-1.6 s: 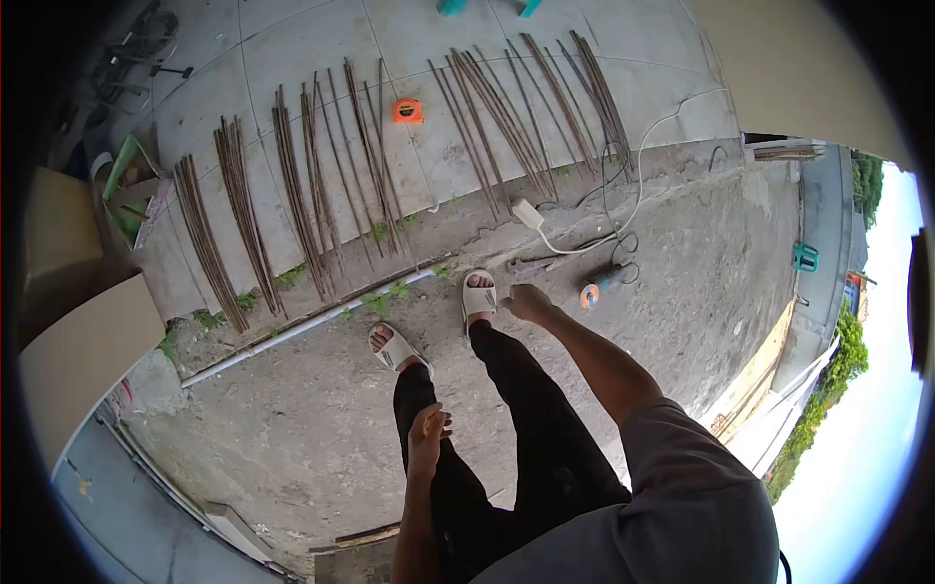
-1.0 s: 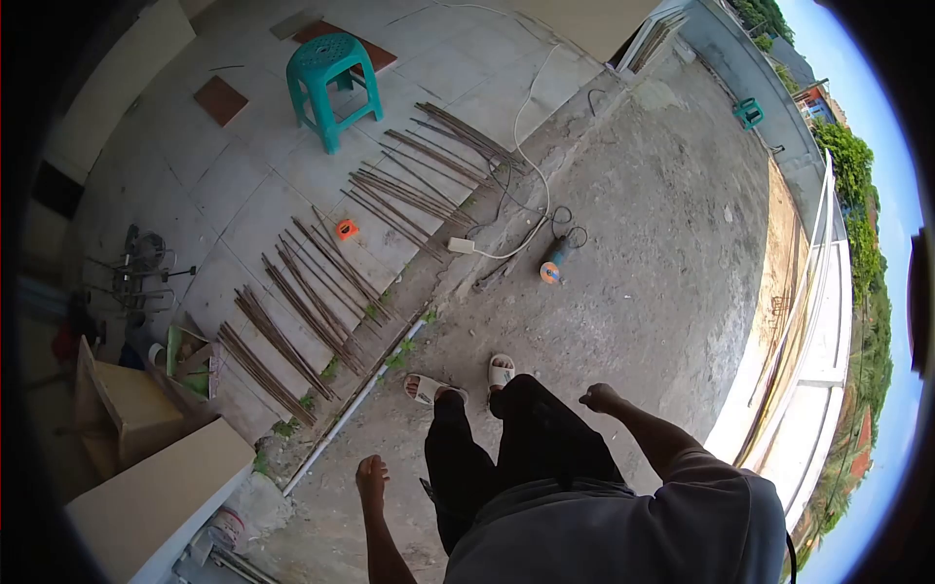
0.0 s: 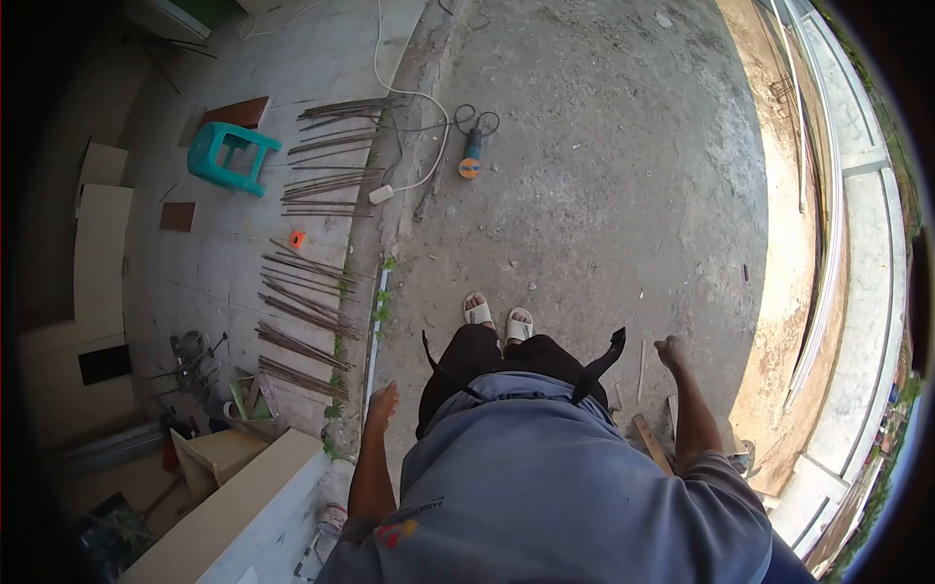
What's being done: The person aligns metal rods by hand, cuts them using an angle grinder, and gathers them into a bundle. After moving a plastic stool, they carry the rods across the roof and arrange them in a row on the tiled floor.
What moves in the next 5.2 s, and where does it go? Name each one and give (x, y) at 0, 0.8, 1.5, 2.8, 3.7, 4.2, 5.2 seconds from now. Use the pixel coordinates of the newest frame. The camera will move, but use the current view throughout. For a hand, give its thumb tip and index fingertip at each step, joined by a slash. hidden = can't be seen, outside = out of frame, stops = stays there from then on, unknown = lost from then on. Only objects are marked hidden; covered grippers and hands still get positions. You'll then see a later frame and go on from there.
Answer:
left hand: (393, 381)/(397, 391) (407, 234)/(408, 244) (489, 172)/(484, 182) (646, 106)/(633, 111) (611, 138)/(598, 145) (589, 126)/(579, 138) (720, 161)/(707, 161)
right hand: (652, 343)/(660, 345) (632, 324)/(634, 335) (675, 191)/(676, 202) (705, 286)/(698, 294) (725, 241)/(720, 249) (723, 233)/(717, 239) (743, 312)/(736, 314)

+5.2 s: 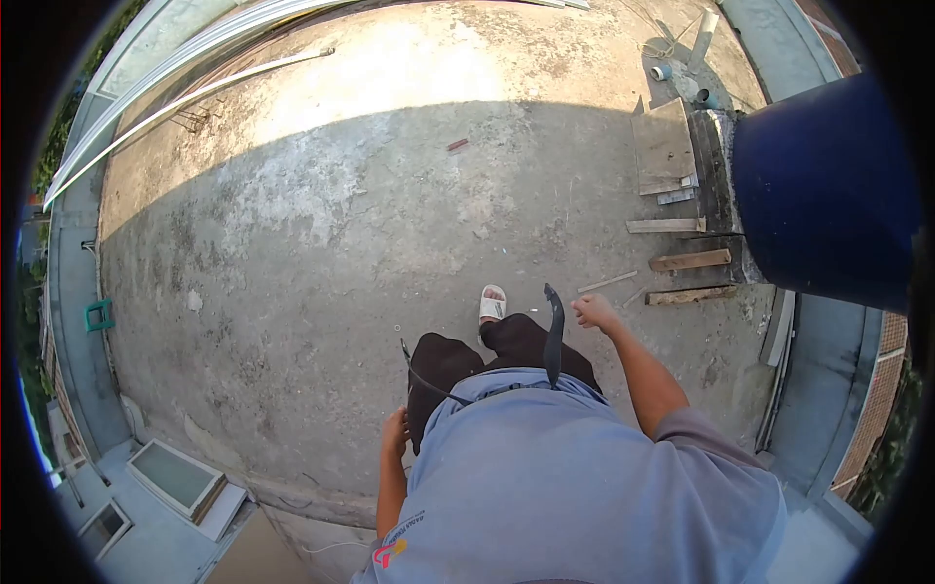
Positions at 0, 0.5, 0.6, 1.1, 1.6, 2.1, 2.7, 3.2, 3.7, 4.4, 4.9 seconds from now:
left hand: (404, 410)/(408, 410) (398, 280)/(400, 291) (398, 235)/(399, 247) (485, 4)/(482, 15) (513, 32)/(513, 40) outside outside outside outside/(619, 4) (626, 50)/(629, 53) (643, 62)/(639, 59)
right hand: (572, 304)/(574, 311) (611, 234)/(610, 244) (616, 232)/(615, 242) (632, 143)/(631, 154) (666, 48)/(666, 56) (640, 6)/(640, 13) outside outside outside outside (453, 24)/(454, 23)

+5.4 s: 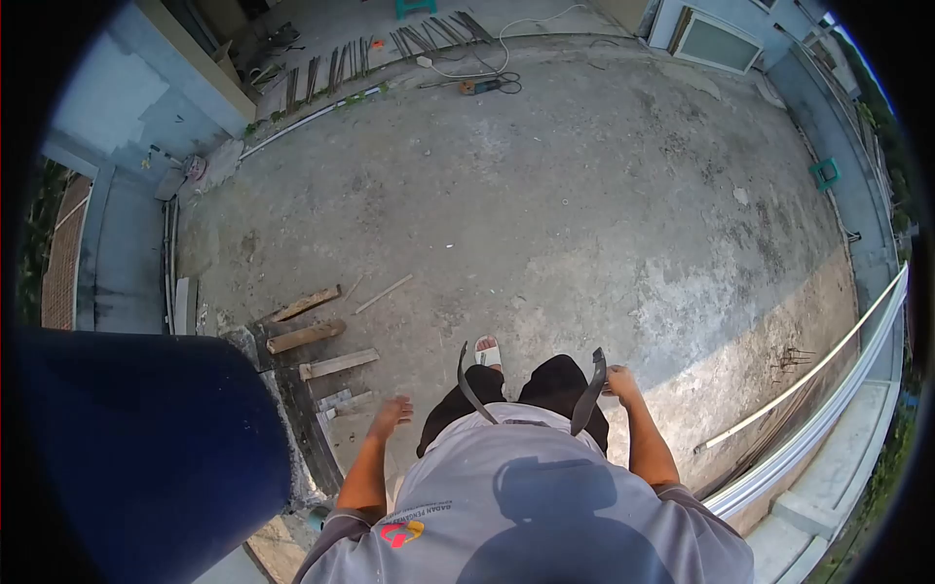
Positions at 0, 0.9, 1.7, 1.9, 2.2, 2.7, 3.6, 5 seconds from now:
angle grinder with orange disc: (479, 86) (479, 86) (479, 86) (479, 86) (479, 86) (479, 86) (479, 88) outside
white power strip with cord: (424, 61) (424, 61) (424, 61) (424, 61) (424, 61) (424, 61) (422, 64) outside
left hand: (405, 395)/(410, 401) (377, 256)/(382, 269) (402, 65)/(401, 75) (417, 70)/(415, 80) (429, 72)/(429, 84) (460, 38)/(460, 46) (481, 81)/(485, 91) outside
right hand: (601, 370)/(600, 376) (552, 169)/(551, 177) (552, 103)/(551, 111) (556, 85)/(558, 93) (551, 48)/(555, 56) (526, 29)/(531, 34) (495, 71)/(495, 71) outside

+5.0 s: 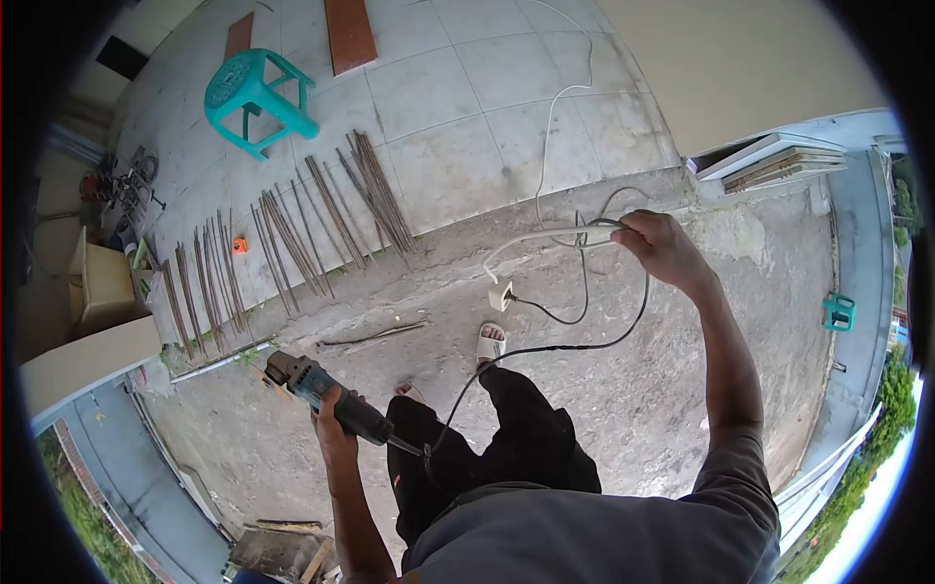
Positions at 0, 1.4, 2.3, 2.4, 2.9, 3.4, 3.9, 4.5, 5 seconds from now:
angle grinder with orange disc: (324, 394) (398, 21) (465, 57) (474, 58) (496, 64) (516, 71) (517, 62) stops
white power strip with cord: (501, 295) (575, 10) (525, 30) stops
left hand: (331, 390)/(330, 383) (426, 2)/(417, 7) (484, 40)/(473, 51) (490, 41)/(480, 52) (509, 50)/(502, 63) (520, 57)/(512, 68) (466, 114)/(460, 125) (427, 167)/(435, 178) (445, 116)/(455, 128)
right hand: (617, 234)/(635, 235) (646, 5)/(651, 12) (611, 22)/(616, 21) (576, 23)/(579, 22) (512, 63)/(513, 56) (528, 69)/(525, 60) (537, 64)/(534, 55) (532, 26)/(538, 27) (322, 11)/(329, 11)

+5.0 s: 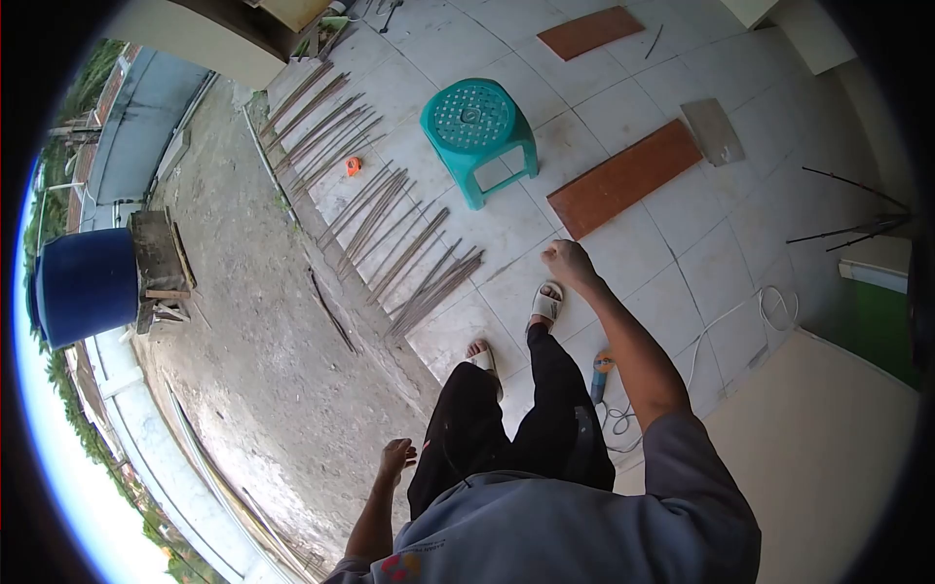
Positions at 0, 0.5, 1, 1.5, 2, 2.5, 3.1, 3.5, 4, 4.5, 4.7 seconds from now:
teal plastic stool: (478, 134) (478, 134) (478, 131) (508, 146) (715, 241) (726, 303) (703, 303) (688, 304) stops
left hand: (409, 441)/(411, 440) (443, 462)/(451, 463) (457, 449)/(463, 451) (453, 440)/(458, 441) (436, 392)/(437, 396) (443, 377)/(440, 382) (469, 404)/(470, 411) (494, 431)/(501, 432) (486, 431)/(495, 429) (438, 397)/(448, 395) (440, 373)/(450, 373)
right hand: (544, 254)/(551, 256) (465, 148)/(477, 149) (456, 128)/(472, 122) (503, 155)/(520, 146) (725, 236)/(732, 254) (740, 293)/(738, 308) (731, 302)/(729, 310) (682, 230)/(686, 238) (613, 212)/(616, 220) (595, 197)/(604, 206) (569, 152)/(580, 161)

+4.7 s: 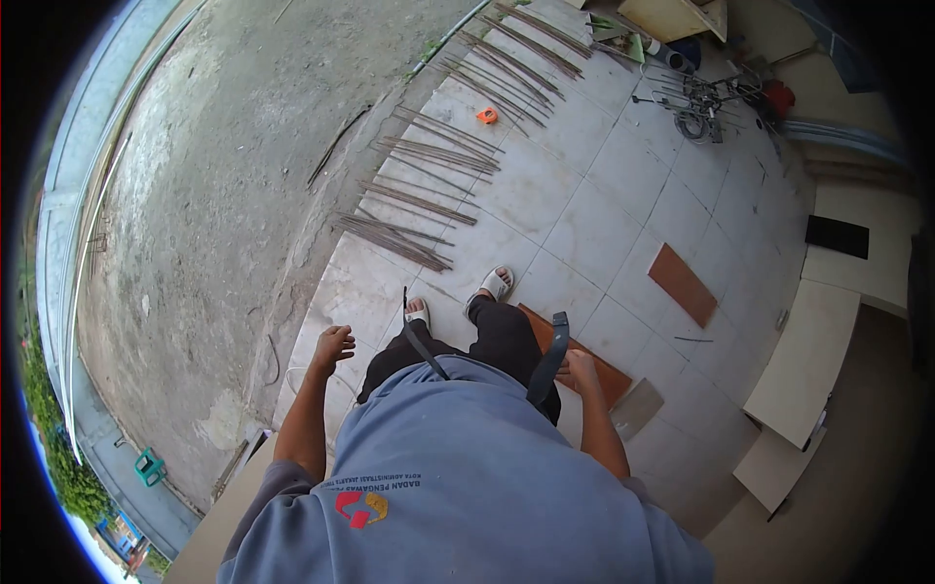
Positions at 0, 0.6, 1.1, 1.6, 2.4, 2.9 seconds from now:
left hand: (348, 327)/(351, 331) (421, 285)/(419, 293) (494, 191)/(489, 202) (511, 218)/(509, 228) (516, 274)/(520, 281) (492, 230)/(497, 238)
right hand: (563, 349)/(559, 356) (632, 314)/(626, 321) (665, 278)/(659, 283) (683, 233)/(682, 237) (633, 126)/(637, 134) (550, 110)/(558, 113)

